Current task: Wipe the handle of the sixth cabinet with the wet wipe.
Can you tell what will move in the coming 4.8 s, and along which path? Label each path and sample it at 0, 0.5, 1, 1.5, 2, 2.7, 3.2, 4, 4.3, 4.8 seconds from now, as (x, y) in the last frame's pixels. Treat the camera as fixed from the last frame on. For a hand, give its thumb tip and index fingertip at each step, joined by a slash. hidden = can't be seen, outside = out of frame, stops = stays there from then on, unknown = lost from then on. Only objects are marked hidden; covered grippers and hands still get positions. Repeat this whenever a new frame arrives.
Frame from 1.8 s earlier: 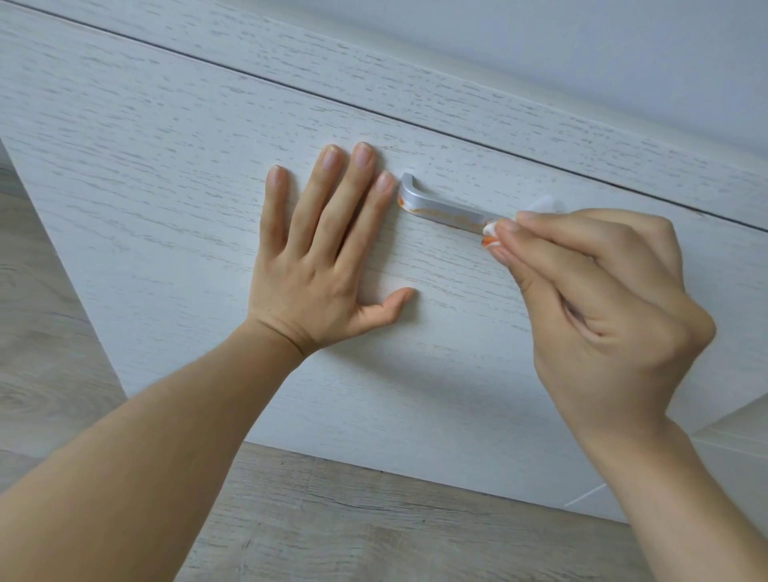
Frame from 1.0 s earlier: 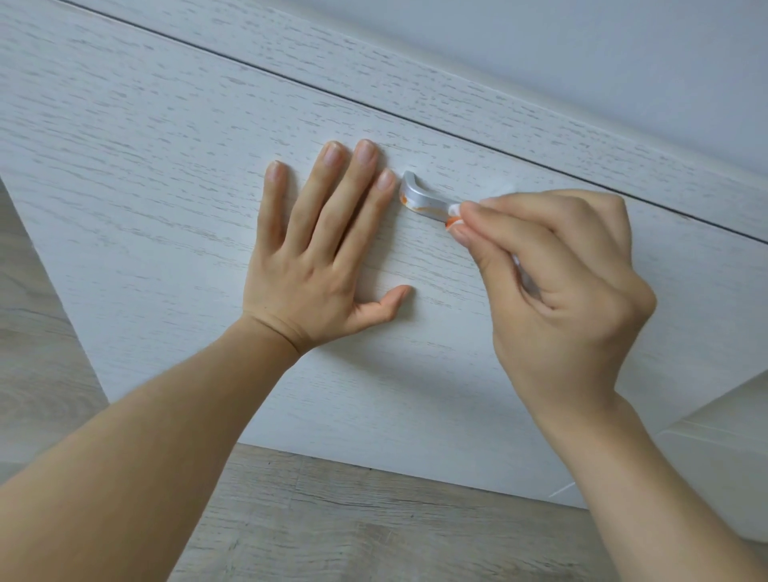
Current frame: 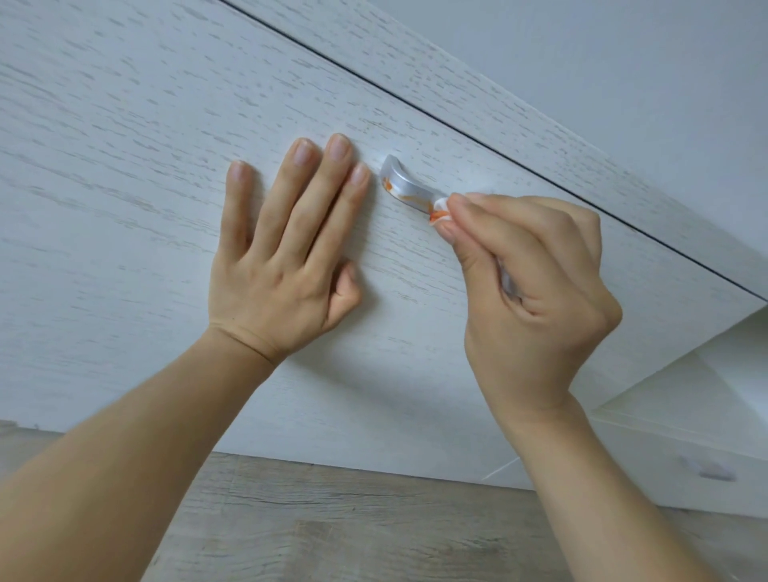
crumpled white wet wipe: (442, 211) (439, 211) (427, 207) (429, 206) (425, 201) (420, 200) (410, 200) (436, 240) (419, 230) (414, 212)
left hand: (348, 247)/(349, 152) (361, 249)/(352, 151) (360, 251)/(350, 153) (360, 253)/(350, 154) (362, 251)/(350, 153) (361, 252)/(349, 154) (356, 250)/(326, 149) stops
right hand: (456, 203)/(456, 200) (458, 207)/(455, 201) (445, 200)/(443, 194) (456, 197)/(455, 194) (450, 199)/(451, 193) (440, 193)/(443, 188) (434, 190)/(437, 186) (415, 173)/(412, 179) (401, 162)/(395, 176) (401, 156)/(395, 190)

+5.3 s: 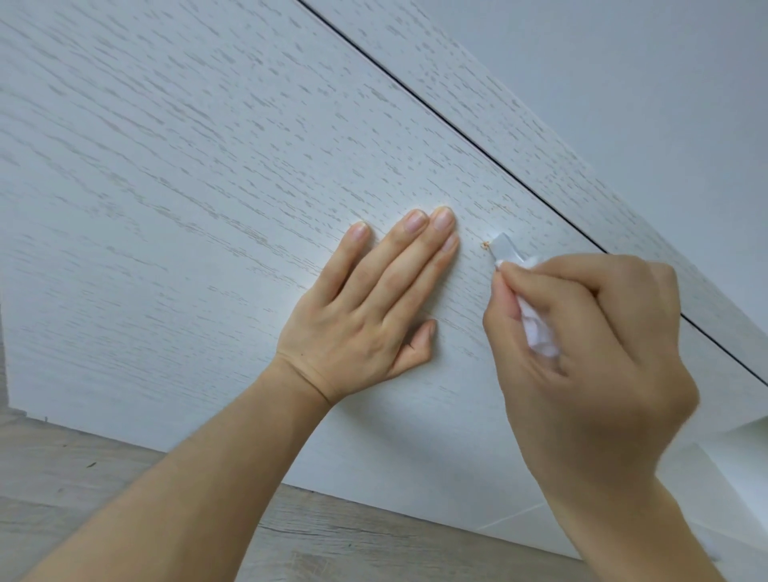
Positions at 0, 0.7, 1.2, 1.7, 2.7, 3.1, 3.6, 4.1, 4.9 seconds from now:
crumpled white wet wipe: (534, 322) (506, 274) (544, 299) (500, 283) (503, 271) (553, 298) (565, 311) (586, 323) (683, 388)
left hand: (429, 303)/(444, 215) (431, 305)/(446, 218) (432, 304)/(446, 215) (430, 304)/(446, 215) (449, 297)/(465, 216) (456, 312)/(473, 227) (456, 313)/(475, 230) (454, 308)/(477, 227) (414, 346)/(465, 304)
right hand: (534, 264)/(515, 286) (506, 234)/(495, 251) (521, 246)/(513, 256) (505, 238)/(491, 251) (509, 261)/(513, 252) (564, 302)/(572, 292) (580, 310)/(595, 300) (598, 327)/(620, 308) (639, 362)/(714, 365)

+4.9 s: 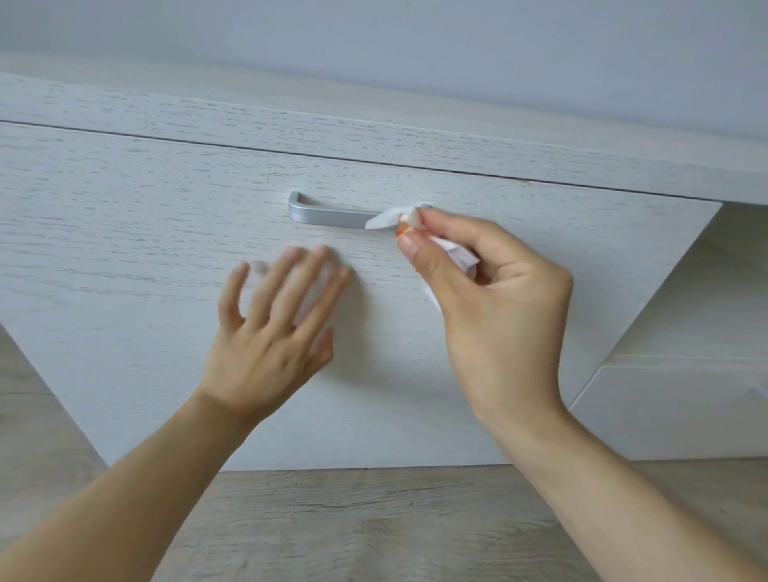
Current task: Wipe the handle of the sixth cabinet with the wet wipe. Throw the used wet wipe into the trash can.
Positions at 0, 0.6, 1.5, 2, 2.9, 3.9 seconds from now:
crumpled white wet wipe: (430, 242) outside hidden hidden hidden outside
left hand: (323, 310)/(334, 258) (246, 230)/(294, 180) unknown
right hand: (403, 239)/(418, 214) outside unknown

